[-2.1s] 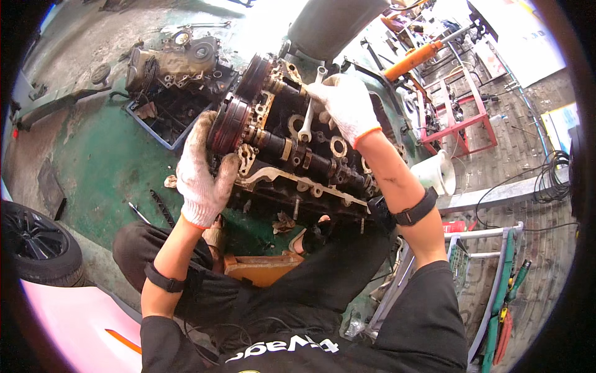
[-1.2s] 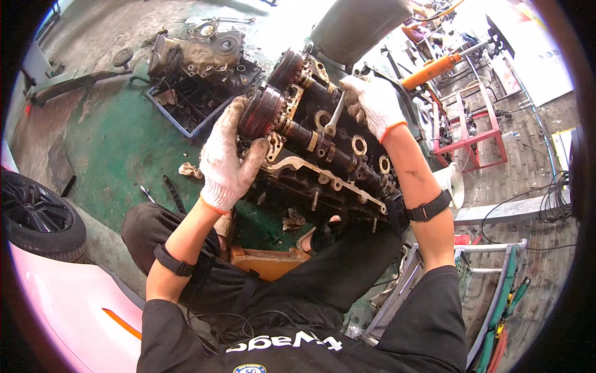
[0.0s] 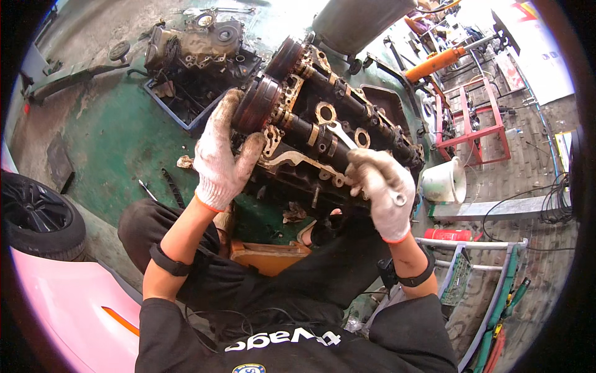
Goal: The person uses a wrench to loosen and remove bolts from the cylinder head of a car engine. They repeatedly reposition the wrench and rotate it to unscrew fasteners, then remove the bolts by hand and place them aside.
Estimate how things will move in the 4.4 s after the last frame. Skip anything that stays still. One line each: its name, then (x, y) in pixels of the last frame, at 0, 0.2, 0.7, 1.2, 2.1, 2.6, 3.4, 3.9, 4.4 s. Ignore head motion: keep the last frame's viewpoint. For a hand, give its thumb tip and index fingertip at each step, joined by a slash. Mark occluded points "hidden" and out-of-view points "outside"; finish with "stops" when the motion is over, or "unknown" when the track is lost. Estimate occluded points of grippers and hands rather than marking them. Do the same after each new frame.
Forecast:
silver combination wrench: (363, 159) (369, 138) (354, 91) (332, 143) (364, 83) (386, 150) (369, 156) (376, 129) (358, 101)
left hand: (257, 134)/(231, 96) (256, 133)/(231, 96) (258, 134)/(232, 95) (263, 134)/(236, 95) (267, 136)/(241, 95) (269, 136)/(241, 95) (269, 135)/(241, 94) (266, 137)/(239, 97) (262, 138)/(239, 94)
right hand: (362, 165)/(352, 156) (390, 127)/(370, 130) (355, 75)/(347, 81) (324, 140)/(317, 126) (365, 67)/(354, 78) (415, 150)/(390, 140) (391, 170)/(375, 149) (394, 120)/(377, 118) (377, 94)/(359, 88)

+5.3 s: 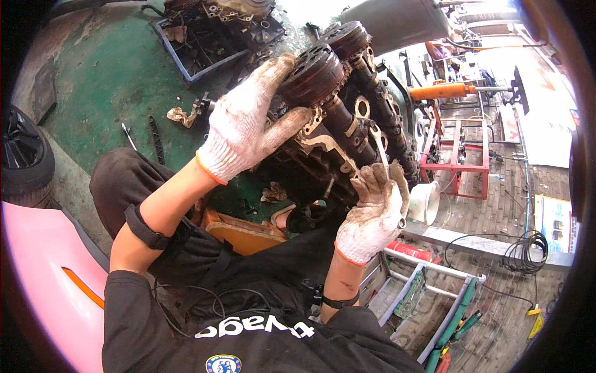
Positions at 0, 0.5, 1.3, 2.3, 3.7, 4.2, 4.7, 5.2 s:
silver combination wrench: (386, 168) (376, 168) (422, 127) hidden (268, 242) (383, 213) (404, 183) (400, 190)
left hand: (301, 114)/(286, 62) (300, 114)/(286, 59) (285, 106)/(301, 64) (341, 115)/(352, 103) (348, 117)/(346, 102) (357, 120)/(355, 97) (373, 121)/(364, 88) (364, 116)/(369, 103)
right hand: (396, 185)/(396, 167) (380, 189)/(383, 165) (432, 119)/(415, 113) (248, 241)/(249, 235) (262, 241)/(269, 239) (380, 207)/(380, 200) (418, 199)/(407, 178) (416, 202)/(402, 183)

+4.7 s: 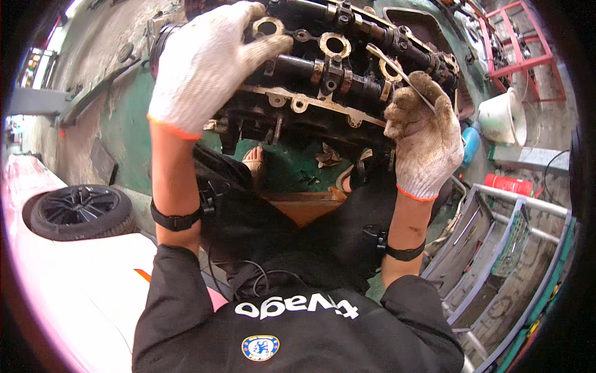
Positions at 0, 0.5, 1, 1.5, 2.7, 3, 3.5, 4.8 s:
silver combination wrench: (412, 86) (410, 98) (408, 97) (406, 96) (407, 95) (405, 95) (406, 97) hidden
left hand: (281, 34)/(258, 13) (262, 39)/(265, 22) (278, 34)/(270, 9) (273, 42)/(260, 30) (281, 41)/(265, 22) (265, 47)/(256, 32) (278, 43)/(259, 26) (294, 50)/(280, 31)
right hand: (446, 102)/(414, 77) (442, 107)/(411, 87) (439, 107)/(410, 88) (435, 110)/(413, 89) (431, 103)/(414, 86) (429, 104)/(409, 89) (428, 107)/(407, 89) (433, 110)/(420, 93)

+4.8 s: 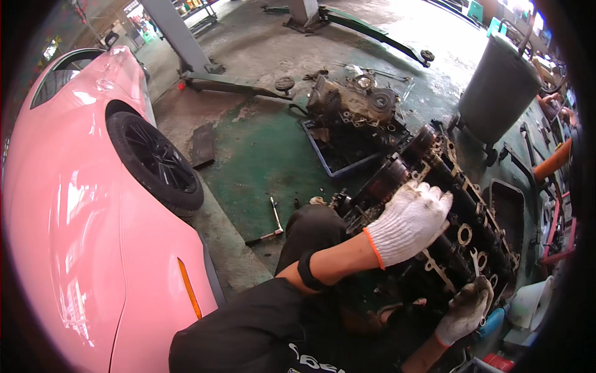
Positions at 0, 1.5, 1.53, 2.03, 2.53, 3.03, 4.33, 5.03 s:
silver combination wrench: hidden hidden hidden (480, 294) (470, 288) (455, 290) (483, 290) (469, 290)
left hand: (442, 221)/(442, 201) (347, 298)/(346, 292) (347, 297)/(346, 291) (363, 302)/(366, 294) (450, 256)/(461, 233) (448, 235)/(462, 231) (460, 238)/(450, 220) (461, 227)/(466, 219)
right hand: (486, 292)/(485, 277) (485, 275)/(482, 264) (486, 277)/(483, 266) (494, 287)/(488, 267) (476, 289)/(474, 270) (449, 288)/(464, 271) (489, 300)/(485, 280) (468, 304)/(469, 287)

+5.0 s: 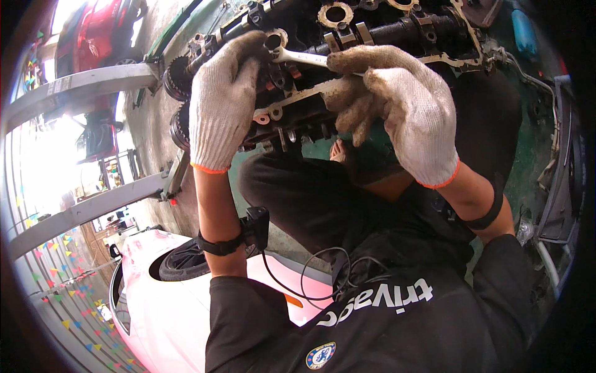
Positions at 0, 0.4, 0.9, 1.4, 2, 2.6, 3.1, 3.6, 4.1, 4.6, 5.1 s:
silver combination wrench: (343, 65) (322, 86) (336, 32) (344, 20) (355, 5) (358, 7) (371, 6) (370, 10) (370, 11) (365, 13) (364, 14)
left hand: (253, 56)/(260, 39) (248, 69)/(260, 52) (248, 70)/(259, 50) (260, 65)/(261, 42) (267, 60)/(272, 45) (271, 55)/(271, 41) (272, 54)/(267, 40) (279, 51)/(259, 52) (279, 52)/(258, 58) (281, 44)/(263, 53) (278, 47)/(260, 58)
right hand: (376, 72)/(338, 64) (351, 104)/(320, 84) (372, 16)/(347, 23) outside outside outside outside outside outside outside outside

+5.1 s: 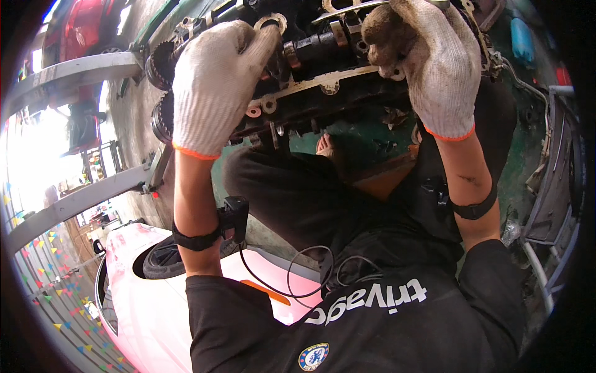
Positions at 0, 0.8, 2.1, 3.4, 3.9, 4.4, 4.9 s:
silver combination wrench: (377, 5) (352, 11) (372, 4) stops
left hand: (275, 33)/(252, 44) (279, 34)/(258, 36) (276, 34)/(258, 36) (280, 34)/(256, 41) (279, 33)/(260, 37) (283, 33)/(260, 32) (280, 35)/(257, 40)
right hand: outside outside outside outside (393, 6)/outside (387, 6)/outside (385, 9)/outside

